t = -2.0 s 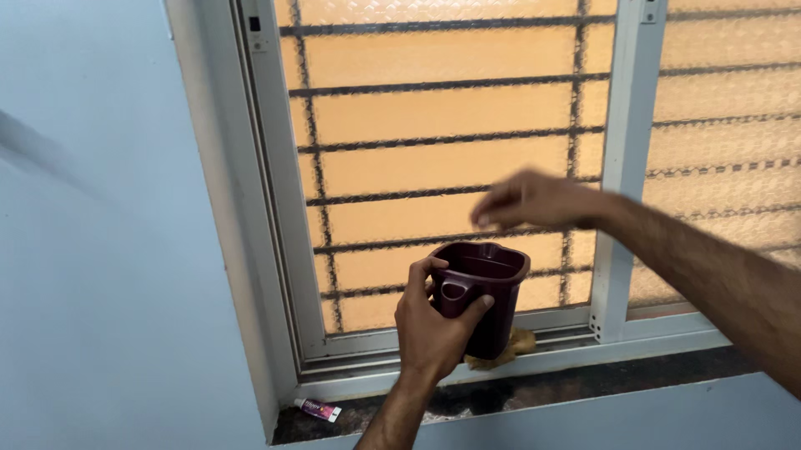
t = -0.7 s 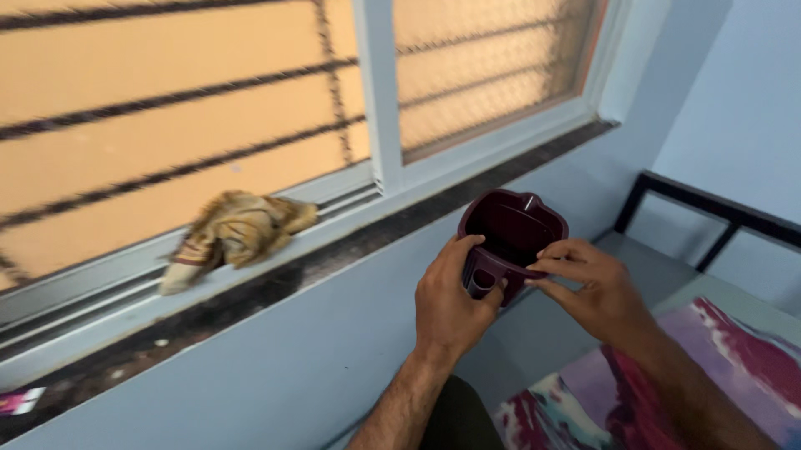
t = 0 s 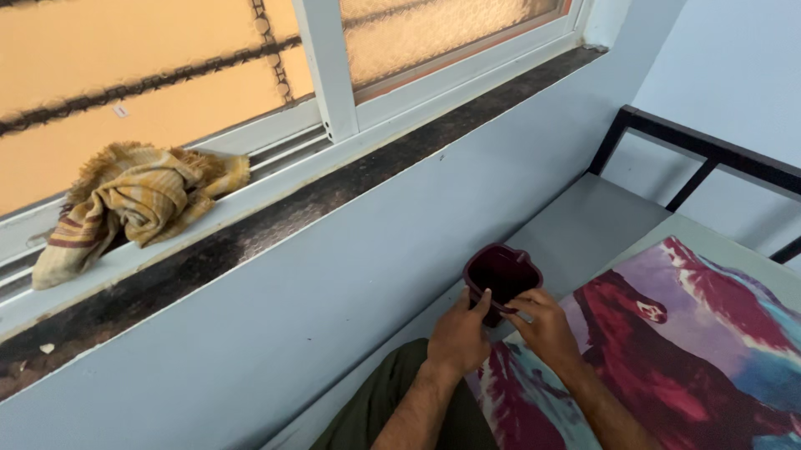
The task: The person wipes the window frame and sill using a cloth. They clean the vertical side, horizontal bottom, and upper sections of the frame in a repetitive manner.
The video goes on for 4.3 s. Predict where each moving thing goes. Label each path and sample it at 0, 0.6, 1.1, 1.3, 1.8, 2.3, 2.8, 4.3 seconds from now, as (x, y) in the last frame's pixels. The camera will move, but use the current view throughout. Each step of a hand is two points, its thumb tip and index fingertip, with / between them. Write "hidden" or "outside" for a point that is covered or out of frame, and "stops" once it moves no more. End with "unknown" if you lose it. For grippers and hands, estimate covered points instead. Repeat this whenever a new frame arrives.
maroon plastic mug: (502, 280) (507, 301) (566, 440) (566, 440) hidden hidden hidden hidden
yellow striped cloth: (140, 200) (140, 200) (140, 200) (202, 248) outside outside outside outside
left hand: (478, 338)/(486, 290) (469, 316)/(473, 274) (268, 240)/(258, 194) (136, 272)/(86, 238) (49, 273)/outside (45, 31)/(42, 3) outside unknown
right hand: (506, 314)/(508, 301) (502, 322)/(511, 304) (303, 255)/(297, 206) (219, 259)/(247, 198) outside outside outside unknown

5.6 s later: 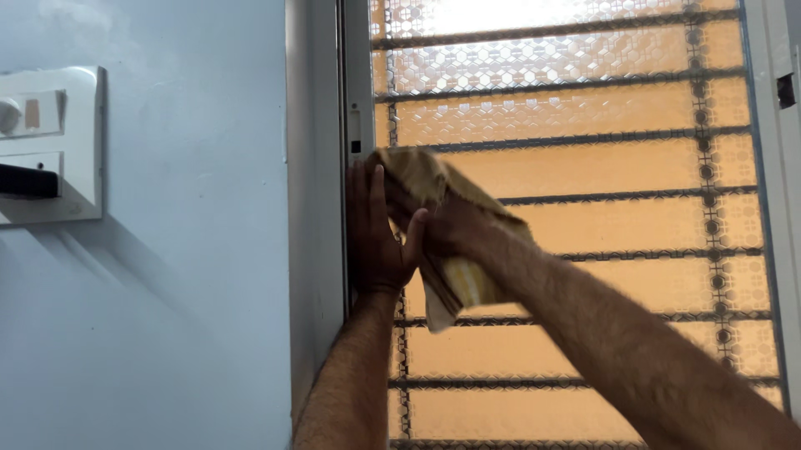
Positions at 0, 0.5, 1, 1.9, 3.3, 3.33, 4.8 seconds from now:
yellow striped cloth: (451, 231) (647, 155) (712, 189) (698, 187) (712, 210) (720, 212) (478, 423)
left hand: (421, 207)/(375, 167) (404, 210)/(396, 176) (407, 214)/(395, 186) (414, 235)/(398, 199) (414, 247)/(400, 213) (414, 247)/(400, 213) (391, 275)/(393, 249)
right hand: (409, 215)/(399, 184) (608, 103)/(608, 90) (684, 133)/(709, 123) (615, 128)/(667, 104) (668, 158)/(683, 121) (673, 157)/(688, 120) outside

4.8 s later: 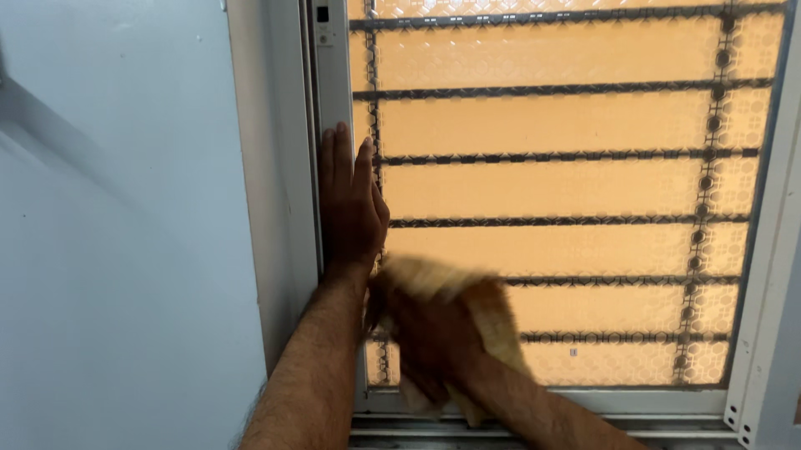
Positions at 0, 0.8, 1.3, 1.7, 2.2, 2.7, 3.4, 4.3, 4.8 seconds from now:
yellow striped cloth: (451, 319) (434, 387) (543, 397) (556, 414) (527, 402) (667, 395) (694, 388) (672, 381) (563, 330)
left hand: (365, 168)/(367, 140) (369, 183)/(368, 152) (369, 184)/(368, 154) (382, 217)/(373, 184) (400, 260)/(387, 223) unknown
right hand: (408, 353)/(411, 344) (402, 422)/(429, 434) (549, 423)/(570, 431) outside/(561, 445) (532, 435)/(535, 436) (658, 402)/(644, 380) (675, 410)/(679, 400) (662, 383)/(646, 375) (508, 299)/(513, 283)

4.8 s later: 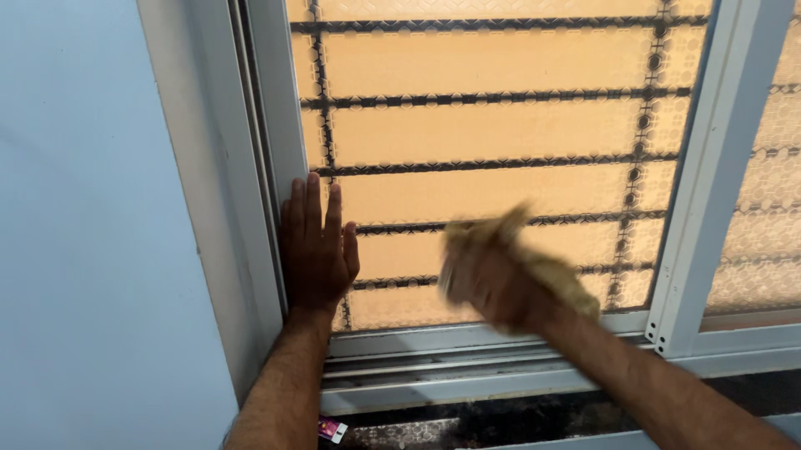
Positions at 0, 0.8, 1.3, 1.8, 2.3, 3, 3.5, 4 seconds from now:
yellow striped cloth: (511, 265) (408, 236) (350, 125) (379, 255) (359, 215) (328, 103) (343, 195) (333, 126)
left hand: (349, 222)/(335, 185) (335, 221)/(328, 188) (321, 177)/(286, 129) (335, 198)/(307, 151) (402, 228)/(354, 177) (349, 76)/(308, 19) (358, 170)/(325, 130) (356, 103)/(304, 45)
right hand: (460, 239)/(465, 224) (374, 275)/(364, 258) (285, 142)/(291, 80) (328, 304)/(324, 298) (328, 184)/(294, 157) (468, 77)/(483, 20) (474, 83)/(490, 28) (474, 87)/(490, 30)

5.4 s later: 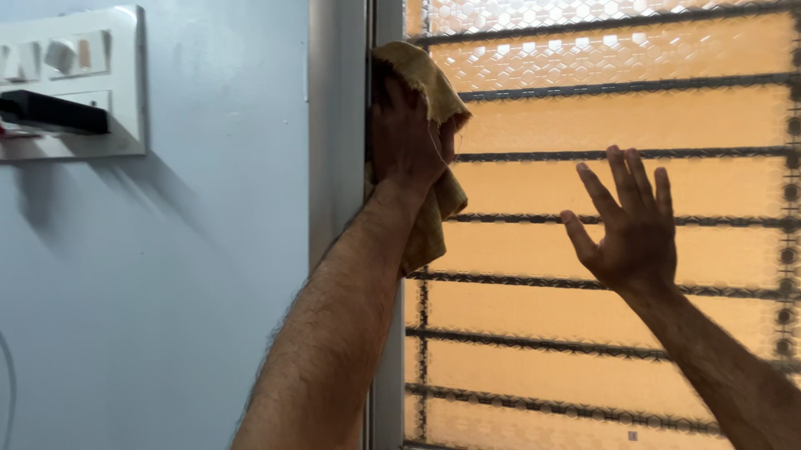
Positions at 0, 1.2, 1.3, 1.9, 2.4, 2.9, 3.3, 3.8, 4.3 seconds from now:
yellow striped cloth: (423, 150) (422, 160) (426, 161) (437, 312) (424, 213) (420, 366) (405, 260) (374, 229) (368, 179)
left hand: (460, 116)/(405, 80) (459, 142)/(399, 89) (461, 141)/(400, 87) (476, 259)/(420, 198) (464, 185)/(417, 138) (449, 353)/(396, 303) (415, 233)/(397, 190) (389, 211)/(384, 162) (409, 148)/(380, 108)
right hand: (566, 216)/(584, 168) (571, 218)/(589, 173) (572, 217)/(589, 173) (573, 236)/(593, 190) (568, 268)/(592, 217) (567, 274)/(591, 227) (567, 274)/(591, 225) (568, 277)/(591, 227) (569, 277)/(594, 231)

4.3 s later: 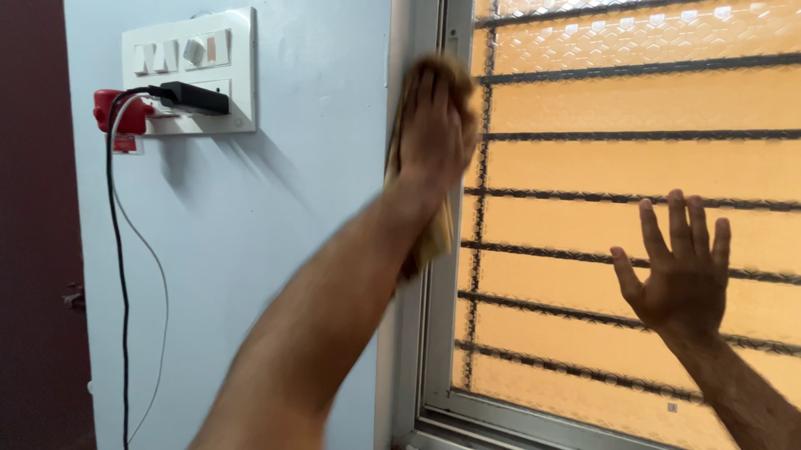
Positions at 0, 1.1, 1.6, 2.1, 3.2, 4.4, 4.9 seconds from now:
yellow striped cloth: (433, 156) (438, 149) (423, 331) (430, 204) (560, 339) outside outside
left hand: (472, 129)/(447, 91) (460, 120)/(459, 79) (449, 303)/(442, 279) (458, 164)/(457, 146) (550, 298)/(561, 275) (439, 379)/(457, 368) outside/(419, 442)
right hand: (618, 252)/(648, 211) (615, 292)/(641, 247) (616, 297)/(643, 254) (615, 297)/(641, 254) (536, 351)/(540, 307) outside outside/(431, 449)

